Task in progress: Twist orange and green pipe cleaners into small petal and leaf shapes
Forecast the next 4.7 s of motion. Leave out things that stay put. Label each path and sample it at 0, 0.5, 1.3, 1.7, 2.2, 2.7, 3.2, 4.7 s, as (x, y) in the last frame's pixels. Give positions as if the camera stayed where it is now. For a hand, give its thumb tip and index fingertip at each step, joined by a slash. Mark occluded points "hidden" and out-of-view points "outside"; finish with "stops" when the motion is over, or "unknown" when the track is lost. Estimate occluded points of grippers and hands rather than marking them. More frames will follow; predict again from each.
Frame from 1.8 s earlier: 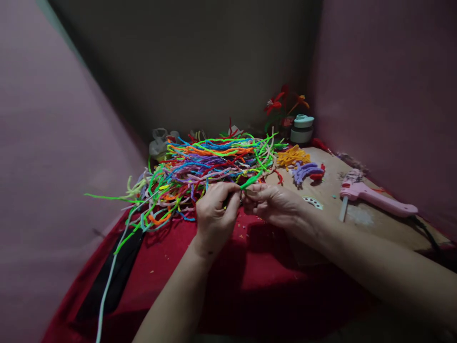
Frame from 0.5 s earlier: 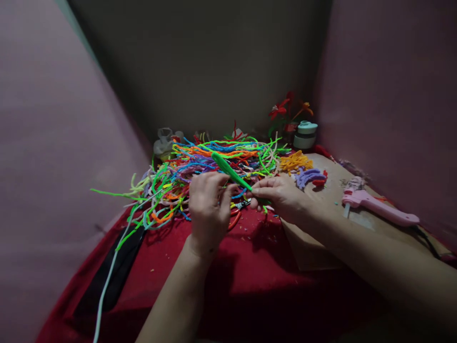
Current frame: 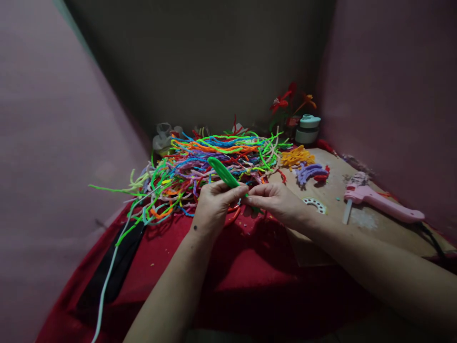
green pipe cleaner leaf: (230, 179) (234, 179) (235, 190) (235, 199) (239, 200) (238, 203) (251, 181) (244, 195)
left hand: (247, 187)/(245, 188) (250, 185)/(248, 184) (240, 178)/(237, 183) (225, 172)/(224, 178) (223, 176)/(222, 181) (218, 178)/(218, 183) (237, 182)/(236, 189) (247, 186)/(246, 188)
right hand: (244, 199)/(246, 209) (246, 193)/(248, 201) (238, 196)/(244, 203) (238, 206)/(244, 211) (243, 211)/(250, 216) (241, 212)/(249, 218) (249, 190)/(247, 190) (241, 203)/(246, 208)

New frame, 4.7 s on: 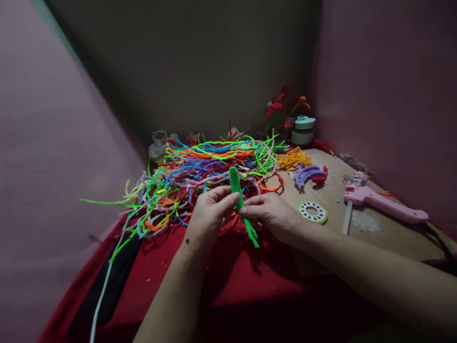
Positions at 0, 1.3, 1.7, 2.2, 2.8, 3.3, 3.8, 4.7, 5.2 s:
green pipe cleaner leaf: (240, 203) (237, 212) (234, 214) (263, 175) (269, 204) (260, 198) (249, 190) stops
left hand: (242, 194)/(242, 195) (226, 184)/(223, 186) (221, 182)/(220, 184) (206, 179)/(210, 184) (231, 192)/(235, 196) (224, 189)/(230, 189) (181, 202)/(188, 195) (189, 200)/(195, 198) (191, 198)/(194, 203)
right hand: (237, 212)/(242, 216) (235, 224)/(242, 233) (235, 223)/(243, 232) (269, 179)/(270, 192) (272, 180)/(281, 188) (245, 197)/(253, 198) (202, 219)/(189, 225) (222, 191)/(218, 195) (221, 191)/(212, 190)

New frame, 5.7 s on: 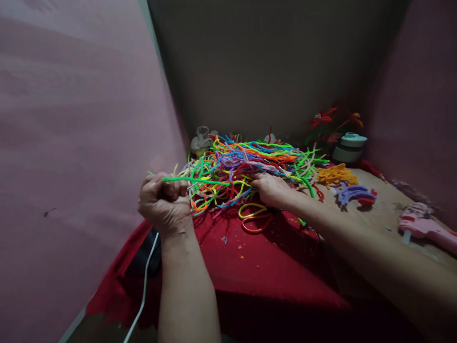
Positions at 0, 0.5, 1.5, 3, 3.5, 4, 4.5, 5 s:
green pipe cleaner: (196, 180) (203, 170) hidden (244, 165) (267, 169) (305, 198) (327, 175) (266, 166)
green pipe cleaner: hidden hidden hidden (200, 176) (215, 185) (246, 206) (232, 167) (253, 169)
left hand: (165, 180)/(164, 193) (152, 182)/(177, 185) (223, 197)/(230, 197) (186, 169)/(190, 171) unknown
right hand: (262, 190)/(251, 188) (235, 184)/(235, 192) unknown

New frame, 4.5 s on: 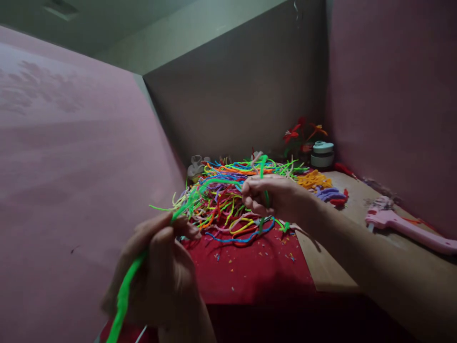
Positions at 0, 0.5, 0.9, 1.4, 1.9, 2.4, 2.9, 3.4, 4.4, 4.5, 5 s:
green pipe cleaner: (266, 193) (229, 191) (232, 195) (237, 194) (239, 196) (237, 199) (236, 198) (238, 201) (236, 203) (236, 203) (232, 210)
green pipe cleaner: (187, 203) (217, 196) (232, 205) (239, 206) (238, 198) (239, 201) (241, 200) (243, 202) (243, 205) (242, 206) (243, 213)
left hand: (179, 222)/(179, 216) (207, 201)/(206, 199) (220, 213)/(222, 209) (227, 219)/(224, 212) (234, 202)/(232, 199) (240, 203)/(233, 205) (241, 203)/(232, 204) (242, 205)/(235, 204) (240, 207)/(233, 206) stops
right hand: (249, 197)/(245, 202) (240, 201)/(231, 202) (247, 208)/(243, 204) (253, 203)/(245, 194) (253, 205)/(246, 194) (248, 212)/(242, 208) (245, 211)/(245, 214) (246, 209)/(243, 215) (249, 213)/(241, 210) (249, 212)/(238, 202) (247, 212)/(240, 204)

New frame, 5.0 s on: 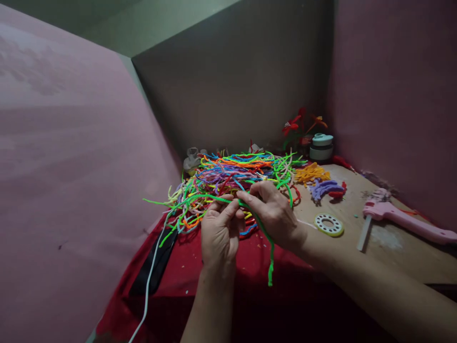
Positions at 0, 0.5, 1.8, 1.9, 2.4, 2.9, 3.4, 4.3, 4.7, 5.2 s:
green pipe cleaner: (230, 202) (225, 206) (230, 214) (232, 212) (233, 203) (234, 206) (232, 210) (234, 204) (229, 205) (249, 200)
green pipe cleaner: (241, 205) (239, 204) (240, 212) (242, 209) (235, 205) (236, 208) (234, 213) (236, 205) (231, 205) (250, 201)
left hand: (240, 202)/(230, 197) (239, 209)/(235, 202) (235, 210)/(233, 203) (240, 212)/(237, 207) (223, 187)/(218, 197) (208, 172)/(206, 180) (189, 166)/(195, 171) (205, 179)/(207, 183) (175, 182)/(178, 182) (246, 208)/(244, 209)
right hand: (245, 204)/(238, 196) (239, 208)/(246, 223) (239, 216)/(243, 230) (243, 219)/(243, 232) (241, 213)/(242, 225) (242, 216)/(240, 227) (244, 226)/(246, 239) (237, 209)/(240, 214) (243, 208)/(247, 213) (250, 199)/(258, 205)

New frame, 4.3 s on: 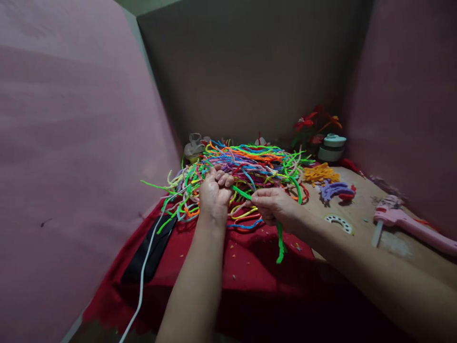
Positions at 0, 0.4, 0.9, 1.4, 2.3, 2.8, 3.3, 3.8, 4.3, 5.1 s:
green pipe cleaner: (244, 195) (240, 195) (261, 192) (241, 169) (266, 183) (258, 188) (262, 181) (265, 180) (263, 184) (257, 186)
green pipe cleaner: (246, 196) (242, 196) (262, 193) (243, 167) (267, 186) (260, 190) (263, 182) (267, 181) (264, 186) (259, 189)
left hand: (213, 166)/(216, 170) (182, 164)/(186, 165) (256, 200)/(256, 202) (241, 176)/(240, 182) (270, 180)/(268, 180) (261, 175)/(249, 183) (261, 176)/(255, 182) (266, 181)/(267, 178) (261, 188)/(265, 192) (264, 192)/(260, 201)
right hand: (249, 200)/(251, 206) (255, 201)/(259, 206) (264, 192)/(271, 198) (304, 152)/(303, 155) (261, 190)/(266, 202) (260, 193)/(261, 201) (269, 183)/(267, 192) (270, 184)/(270, 194) (269, 188)/(270, 198) (265, 196)/(267, 208)

